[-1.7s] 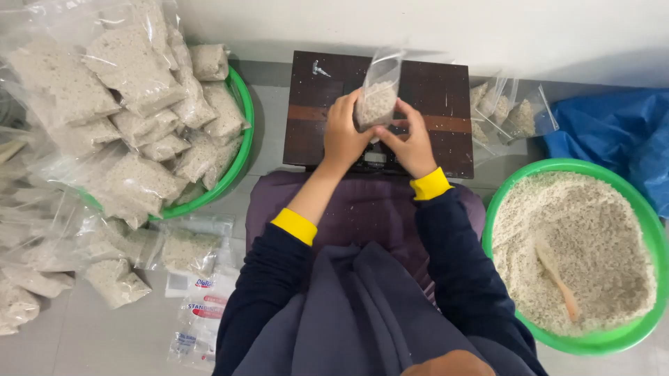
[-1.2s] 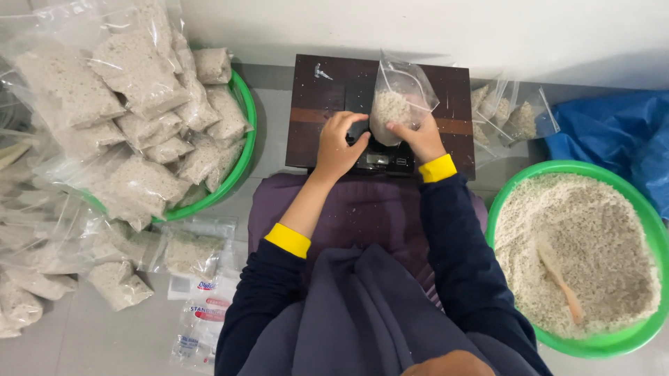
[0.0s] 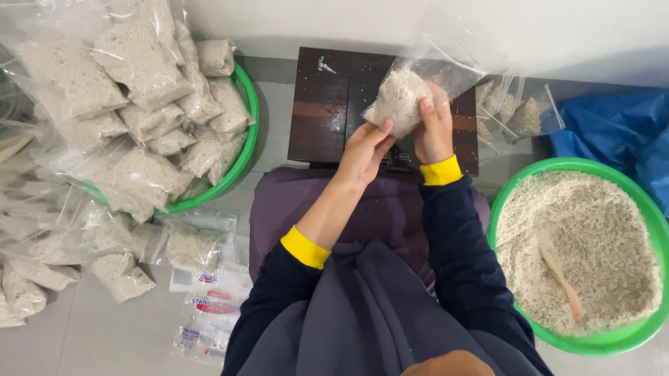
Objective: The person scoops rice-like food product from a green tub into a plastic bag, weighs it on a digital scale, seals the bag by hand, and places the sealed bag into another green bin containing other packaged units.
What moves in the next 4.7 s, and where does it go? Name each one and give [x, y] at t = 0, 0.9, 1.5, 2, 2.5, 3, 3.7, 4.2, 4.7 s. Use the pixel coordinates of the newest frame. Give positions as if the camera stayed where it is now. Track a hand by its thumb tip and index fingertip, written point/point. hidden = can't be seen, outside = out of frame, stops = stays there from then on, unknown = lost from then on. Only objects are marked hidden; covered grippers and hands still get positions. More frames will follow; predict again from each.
clear zip bag of grain: [408, 94] [396, 92] [397, 91] [389, 104] [393, 108] [393, 110] [393, 110] [401, 102] [494, 130]
left hand: [395, 115]/[390, 112] [384, 106]/[371, 109] [386, 104]/[382, 108] [361, 125]/[357, 125] [384, 131]/[364, 102] [367, 141]/[351, 114] [364, 139]/[355, 118] [432, 112]/[364, 76] [512, 155]/[485, 100]
right hand: [427, 97]/[426, 82] [413, 96]/[416, 78] [413, 94]/[416, 78] [405, 95]/[406, 84] [392, 128]/[407, 95] [405, 150]/[424, 117] [423, 135]/[419, 145] [449, 131]/[435, 100] [530, 173]/[506, 144]

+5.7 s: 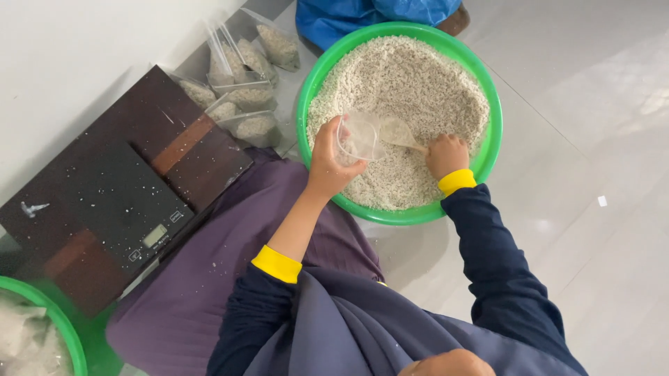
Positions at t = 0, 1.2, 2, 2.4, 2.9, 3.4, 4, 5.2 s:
clear zip bag of grain: [356, 140] [379, 132] [375, 135] [352, 138] [354, 143] [175, 161] [73, 209] [82, 208]
wooden spoon: [412, 141] [473, 119] [462, 118] [428, 153] [444, 147] stops
left hand: [362, 161]/[344, 118] [373, 152]/[362, 108] [374, 155]/[356, 115] [370, 151]/[325, 117] [371, 170]/[321, 116] [173, 208]/[134, 179] [95, 245]/[55, 232] [90, 253]/[72, 243]
right hand: [430, 151]/[434, 150] [514, 129]/[500, 125] [491, 138]/[481, 126] [431, 164]/[430, 142] [348, 174]/[350, 146] [192, 194]/[183, 153] [104, 234]/[77, 191] [148, 173]/[136, 173]

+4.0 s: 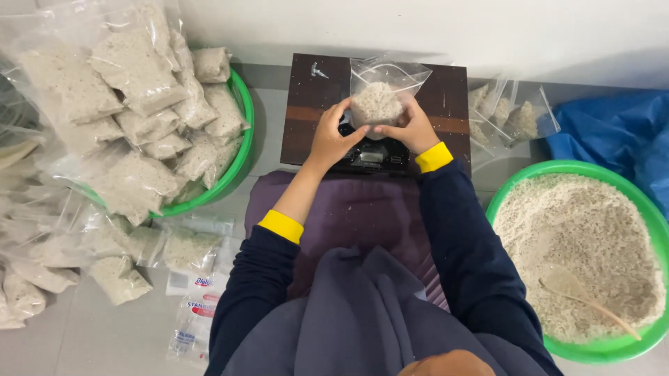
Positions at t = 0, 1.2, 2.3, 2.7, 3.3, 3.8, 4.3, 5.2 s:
clear zip bag of grain: [379, 99] [379, 102] [379, 102] [379, 102] [394, 91] [519, 152] [581, 224] [624, 256]
wooden spoon: [587, 301] [587, 301] [587, 301] [587, 301] [587, 301] [587, 301] [563, 277] outside
left hand: [370, 130]/[352, 99] [347, 129]/[343, 113] [341, 123]/[341, 121] [342, 123]/[338, 108] [424, 109]/[363, 67] [519, 178]/[528, 122] [558, 244]/[595, 202] [588, 270]/[623, 227]
right hand: [371, 128]/[387, 92] [422, 121]/[418, 114] [423, 123]/[416, 112] [420, 123]/[415, 112] [426, 104]/[425, 91] [561, 216]/[561, 210] [585, 294]/[584, 291] outside

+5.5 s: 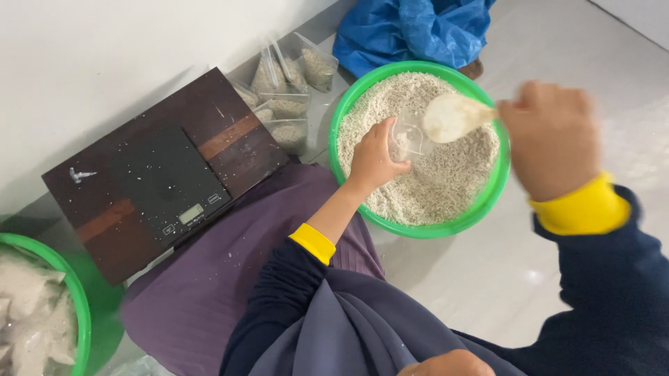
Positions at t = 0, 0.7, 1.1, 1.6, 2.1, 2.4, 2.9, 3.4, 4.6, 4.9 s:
clear zip bag of grain: [408, 139] [365, 133] [260, 141] [146, 163] [126, 174] [131, 172] [133, 173] [121, 176] [178, 246] [181, 243]
wooden spoon: [473, 116] [441, 171] stops
left hand: [408, 162]/[397, 120] [382, 159]/[340, 117] [250, 168]/[207, 131] [152, 193]/[116, 181] [138, 203]/[95, 189] [136, 205]/[105, 188] [120, 203]/[103, 189] [110, 198]/[77, 178] [153, 234]/[150, 238] [154, 232]/[152, 237]
right hand: [521, 115]/[518, 127] [349, 178]/[352, 148] [266, 172]/[268, 128] [173, 189]/[158, 159] [166, 207]/[140, 156] [170, 194]/[149, 160] [191, 157]/[175, 145] [157, 155]/[147, 141] [185, 202]/[188, 200] [190, 200]/[195, 200]

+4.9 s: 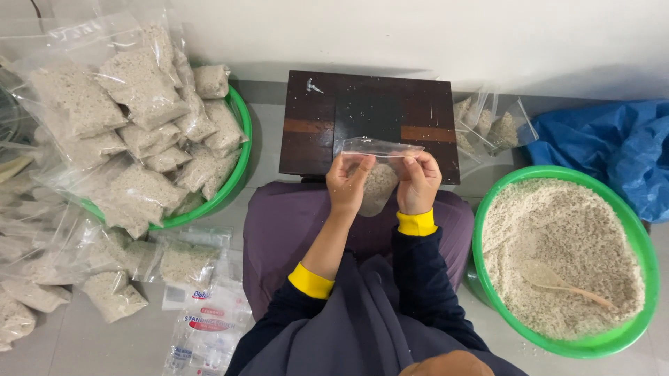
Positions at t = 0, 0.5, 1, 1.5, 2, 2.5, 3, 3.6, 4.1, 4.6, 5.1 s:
clear zip bag of grain: [378, 179] [375, 180] [375, 179] [376, 178] [377, 181] [376, 182] [372, 182] [374, 181] [371, 180] [369, 181] [364, 188]
left hand: [376, 158]/[367, 160] [372, 156]/[364, 158] [373, 156]/[365, 154] [373, 157]/[366, 154] [376, 159]/[370, 156] [386, 166]/[378, 163] [377, 167]/[373, 163] [372, 166]/[370, 161] [359, 162]/[357, 160] [359, 164]/[354, 161] [353, 172]/[349, 169]
right hand: [408, 156]/[412, 158] [397, 155]/[398, 156] [397, 155]/[397, 154] [387, 157]/[390, 155] [382, 162]/[386, 157] [383, 162]/[387, 159] [374, 165]/[379, 161] [382, 164]/[386, 160] [381, 163]/[384, 159] [380, 164]/[383, 160] [374, 170]/[376, 167]

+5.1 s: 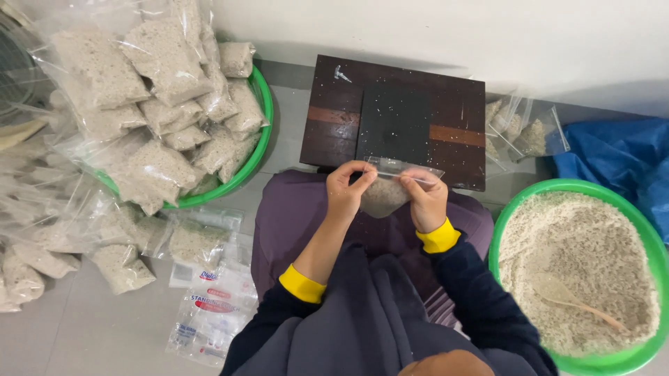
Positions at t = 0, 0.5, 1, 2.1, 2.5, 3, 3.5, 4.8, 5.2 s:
clear zip bag of grain: [388, 191] [390, 192] [396, 197] [392, 195] [391, 197] [393, 198] [389, 193] [170, 118] [171, 120]
left hand: [377, 174]/[374, 170] [382, 175]/[378, 173] [392, 178]/[390, 175] [394, 180]/[389, 179] [403, 186]/[398, 180] [404, 189]/[401, 179] [399, 182]/[394, 178] [124, 124]/[96, 116] [205, 158]/[145, 128]
right hand: [399, 174]/[402, 171] [403, 175]/[405, 173] [410, 180]/[413, 177] [404, 181]/[407, 179] [406, 182]/[410, 180] [408, 183]/[412, 181] [414, 182]/[405, 176] [199, 150]/[193, 115] [192, 146]/[198, 110]

